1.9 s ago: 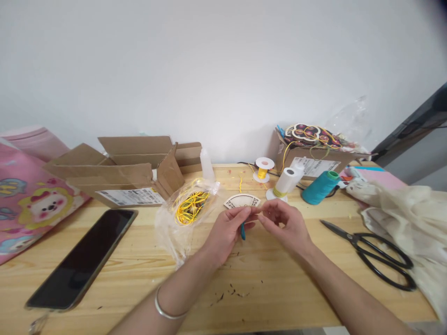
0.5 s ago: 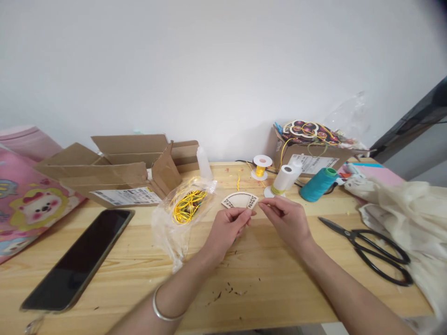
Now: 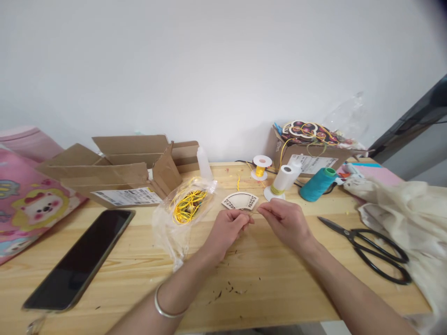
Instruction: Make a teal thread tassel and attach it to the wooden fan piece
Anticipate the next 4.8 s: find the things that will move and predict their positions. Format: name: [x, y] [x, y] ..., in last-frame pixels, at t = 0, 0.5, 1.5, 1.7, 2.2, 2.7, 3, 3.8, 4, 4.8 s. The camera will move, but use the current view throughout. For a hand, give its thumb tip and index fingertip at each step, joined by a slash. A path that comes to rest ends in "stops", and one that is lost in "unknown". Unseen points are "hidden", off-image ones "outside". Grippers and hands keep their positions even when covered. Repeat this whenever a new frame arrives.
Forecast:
teal thread tassel with gold tie: [240, 224] [235, 235] [242, 230] [242, 230] [240, 227] [242, 226] [241, 228] [243, 233] stops
left hand: [250, 216]/[254, 225] [251, 211]/[256, 216] [251, 210]/[260, 214] [251, 209]/[260, 213] [246, 206]/[252, 207] [246, 207]/[253, 209] [250, 209]/[258, 212] [258, 216]/[266, 220] stops
right hand: [260, 209]/[258, 215] [259, 205]/[255, 210] [255, 218]/[255, 221] [254, 218]/[255, 220] [253, 216]/[249, 217] [251, 219]/[247, 221] [253, 217]/[249, 218] stops

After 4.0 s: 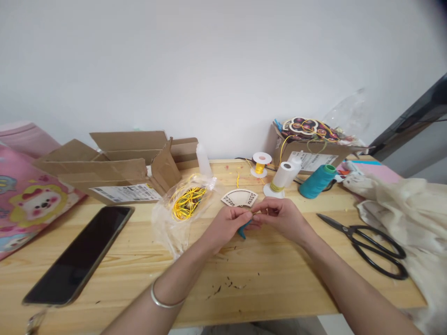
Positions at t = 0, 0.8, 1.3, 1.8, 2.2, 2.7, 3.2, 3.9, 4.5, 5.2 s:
teal thread tassel with gold tie: [242, 229] [241, 230] [241, 232] [243, 231] [243, 231] [248, 217] [241, 231] [239, 233] [249, 215] [247, 212]
left hand: [256, 213]/[265, 217] [256, 213]/[263, 217] [256, 215]/[263, 222] [258, 218]/[262, 228] [256, 217]/[263, 226] [257, 220]/[263, 219] [255, 217]/[255, 229] [253, 219]/[253, 228] [258, 220]/[259, 206] [251, 211]/[257, 212]

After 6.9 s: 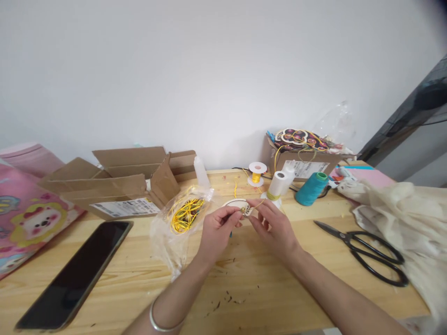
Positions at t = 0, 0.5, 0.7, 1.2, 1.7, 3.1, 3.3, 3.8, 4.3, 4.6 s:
teal thread tassel with gold tie: [230, 224] [230, 223] [230, 223] [229, 220] [235, 226] [234, 233] stops
left hand: [241, 213]/[243, 213] [246, 218]/[249, 217] [245, 218]/[248, 217] [243, 215]/[246, 214] [248, 221]/[253, 221] [245, 214]/[247, 216] [246, 214]/[247, 215] stops
right hand: [252, 217]/[246, 201] [251, 217]/[246, 215] [249, 217]/[250, 218] [250, 220]/[244, 222] [252, 219]/[248, 220] [251, 219]/[248, 223] [252, 219]/[249, 223] [252, 219]/[251, 222] [249, 220]/[244, 219] [252, 218]/[245, 221]

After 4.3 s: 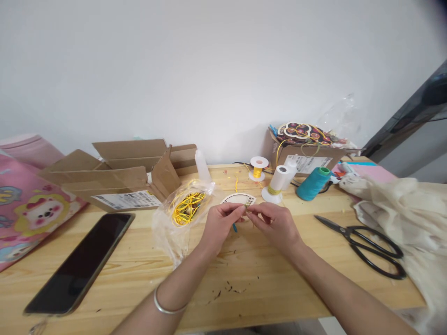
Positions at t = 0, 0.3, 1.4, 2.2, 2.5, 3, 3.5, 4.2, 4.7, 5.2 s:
teal thread tassel with gold tie: [235, 227] [234, 227] [238, 218] [239, 211] [238, 213] [236, 214] [229, 216] [231, 224] stops
left hand: [247, 207]/[248, 207] [249, 209]/[250, 206] [247, 215]/[252, 217] [240, 216]/[247, 213] [237, 216]/[245, 213] [236, 214]/[244, 210] [239, 212]/[243, 212] [239, 204]/[242, 207] stops
right hand: [250, 213]/[245, 212] [253, 211]/[246, 214] [249, 209]/[251, 214] [244, 208]/[253, 217] [243, 210]/[255, 218] [242, 208]/[253, 216] [245, 206]/[248, 210] [250, 205]/[256, 210] [247, 207]/[249, 212] [247, 209]/[248, 212]

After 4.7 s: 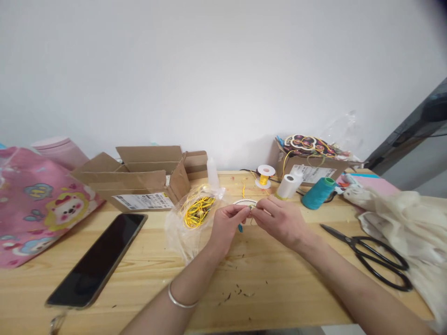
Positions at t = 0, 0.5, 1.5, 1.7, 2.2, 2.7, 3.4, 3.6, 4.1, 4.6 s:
teal thread tassel with gold tie: [240, 227] [241, 227] [251, 216] [253, 218] [256, 221] [253, 221] [242, 223] [242, 222] [240, 225] [240, 226]
left hand: [250, 209]/[251, 210] [252, 209]/[252, 210] [258, 215]/[257, 219] [260, 217]/[258, 220] [258, 215]/[258, 225] [260, 222]/[258, 227] [253, 209]/[252, 215] stops
right hand: [258, 212]/[259, 217] [258, 213]/[258, 217] [259, 214]/[255, 213] [261, 216]/[259, 217] [260, 216]/[261, 219] [260, 218]/[259, 220] [259, 213]/[254, 213] [260, 214]/[257, 216] [259, 213]/[256, 215] [261, 212]/[253, 209]

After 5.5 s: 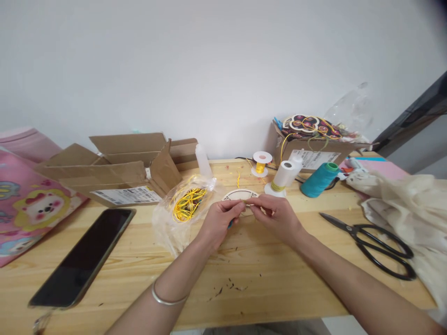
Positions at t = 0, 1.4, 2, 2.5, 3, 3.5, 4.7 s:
teal thread tassel with gold tie: [231, 222] [240, 218] [233, 212] [237, 216] [239, 215] [238, 215] [235, 225]
left hand: [247, 204]/[249, 204] [251, 216]/[255, 216] [249, 208]/[249, 209] [252, 213]/[256, 215] [251, 213]/[255, 213] [245, 211]/[251, 210] [250, 209]/[252, 214]
right hand: [254, 206]/[243, 204] [253, 210]/[255, 216] [251, 209]/[250, 214] [254, 206]/[253, 210] stops

